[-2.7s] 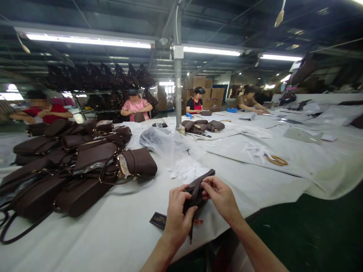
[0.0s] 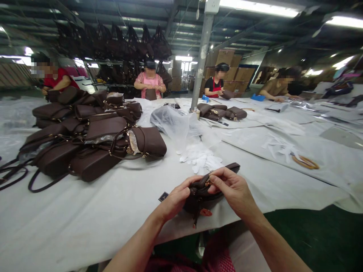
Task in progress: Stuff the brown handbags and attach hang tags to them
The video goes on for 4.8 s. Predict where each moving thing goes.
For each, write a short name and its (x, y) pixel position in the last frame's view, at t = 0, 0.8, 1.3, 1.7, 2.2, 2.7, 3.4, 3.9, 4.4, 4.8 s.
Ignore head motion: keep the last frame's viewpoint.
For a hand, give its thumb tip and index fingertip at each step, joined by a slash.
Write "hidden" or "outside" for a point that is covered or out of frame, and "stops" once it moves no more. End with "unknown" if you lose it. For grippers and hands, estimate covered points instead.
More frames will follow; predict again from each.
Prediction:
brown handbag with gold charm: (205, 193) (202, 193) (201, 192) (198, 192) (205, 190) (202, 190) (195, 193) (194, 189) (197, 188) (199, 189)
left hand: (193, 189)/(203, 179) (193, 190)/(200, 184) (196, 186)/(202, 185) (195, 188)/(202, 180) (197, 193)/(206, 186) (202, 192)/(202, 191) (192, 201)/(205, 183) (196, 192)/(207, 183) (201, 190)/(206, 185) (201, 190)/(202, 187)
right hand: (209, 175)/(210, 179) (204, 181)/(201, 186) (200, 176)/(202, 182) (210, 177)/(206, 178) (216, 187)/(210, 186) (214, 183)/(213, 184) (209, 187)/(213, 188) (204, 185)/(209, 187) (204, 181)/(209, 183) (197, 182)/(202, 184)

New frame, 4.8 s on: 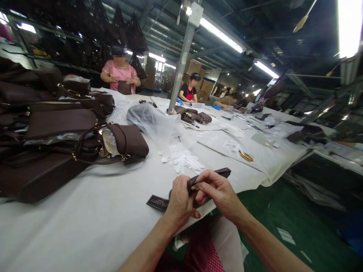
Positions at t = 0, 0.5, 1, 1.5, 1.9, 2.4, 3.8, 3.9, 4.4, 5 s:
brown handbag with gold charm: (200, 189) (190, 195) (191, 195) (193, 200) (189, 207) hidden (197, 111) stops
brown handbag with gold charm: (126, 143) (126, 143) (126, 143) (126, 143) (126, 143) (126, 143) (151, 171) (154, 175) (157, 175) (158, 174)
black hang tag: (158, 203) (158, 203) (158, 203) (158, 203) (158, 203) (158, 203) (158, 203) (158, 203) (158, 203) (194, 192)
left hand: (194, 190)/(194, 186) (183, 194)/(192, 179) (186, 191)/(194, 182) (187, 190)/(187, 180) (161, 194)/(167, 170) (122, 182)/(126, 176) (109, 175)/(110, 172) (109, 177)/(110, 173) (123, 185)/(130, 168) (164, 164)/(161, 162)
right hand: (197, 182)/(198, 183) (194, 183)/(195, 182) (192, 183)/(193, 182) (197, 189)/(193, 172) (212, 215)/(203, 207) unknown

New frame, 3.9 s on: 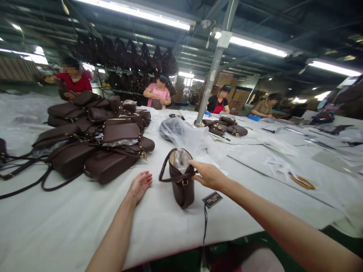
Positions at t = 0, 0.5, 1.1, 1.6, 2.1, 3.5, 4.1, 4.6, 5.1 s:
brown handbag with gold charm: (182, 180) (185, 181) (186, 180) (187, 182) (184, 181) (173, 189) (171, 187) (175, 188) (176, 188)
black hang tag: (212, 199) (212, 199) (210, 199) hidden hidden hidden (198, 177) (201, 179) (202, 182)
left hand: (147, 175)/(147, 173) (157, 183)/(163, 170) (192, 170)/(189, 169) (192, 166)/(194, 167) (164, 190)/(162, 177) (153, 185)/(153, 186) (153, 177)/(153, 180) (160, 180)/(162, 171) (161, 194)/(162, 193)
right hand: (194, 177)/(189, 166) (209, 231)/(197, 225) (215, 217)/(213, 221) (230, 212)/(227, 213) (197, 193)/(197, 198) (163, 170)/(167, 172) (161, 172)/(159, 174) (166, 173)/(164, 177) (165, 175)/(165, 179)

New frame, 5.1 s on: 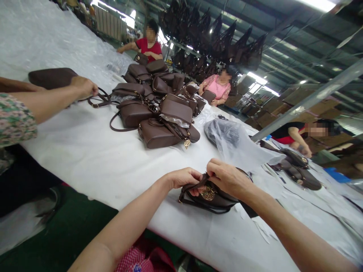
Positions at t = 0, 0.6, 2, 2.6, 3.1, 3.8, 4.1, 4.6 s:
brown handbag with gold charm: (214, 193) (220, 188) (223, 190) (230, 186) (222, 185) (222, 188) (219, 185) (220, 185)
black hang tag: (250, 209) (236, 209) (240, 209) (210, 193) (211, 180) (214, 163) (201, 161) (198, 164)
left hand: (202, 190)/(203, 189) (201, 188)/(202, 190) (213, 180)/(214, 182) (207, 177)/(203, 174) (208, 173)/(205, 169) (196, 165)/(196, 164) (191, 162)/(191, 163) (186, 159)/(187, 163)
right hand: (213, 174)/(211, 178) (210, 180)/(208, 187) (216, 171)/(211, 171) (222, 211)/(211, 206) (186, 191)/(189, 192) (220, 164)/(218, 169) (213, 166)/(206, 165) (205, 167)/(201, 167)

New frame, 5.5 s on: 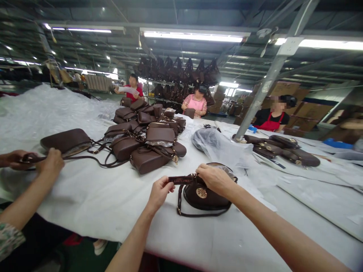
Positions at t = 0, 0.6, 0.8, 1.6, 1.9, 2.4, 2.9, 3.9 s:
brown handbag with gold charm: (209, 189) (214, 187) (214, 188) (214, 188) (214, 188) (215, 199) stops
black hang tag: (179, 180) (190, 218) (189, 214) (193, 220) (193, 218) (195, 215) (185, 212) (188, 206)
left hand: (174, 184)/(172, 187) (166, 200)/(171, 198) (182, 208)/(193, 206) (185, 230)/(188, 230) (191, 242)/(196, 237) (198, 181)/(200, 179) (191, 192)/(199, 191) (214, 155)/(213, 162)
right hand: (200, 176)/(200, 178) (210, 195)/(206, 197) (207, 231)/(202, 224) (197, 236)/(188, 216) (193, 219)/(191, 220) (247, 189)/(250, 197) (276, 169)/(272, 176) (257, 114)/(255, 119)

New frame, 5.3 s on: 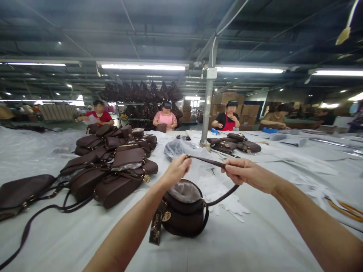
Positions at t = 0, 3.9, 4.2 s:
brown handbag with gold charm: (184, 209) (165, 210) (163, 210)
left hand: (190, 161)/(188, 167) (150, 156)/(147, 153) (153, 157)/(151, 155)

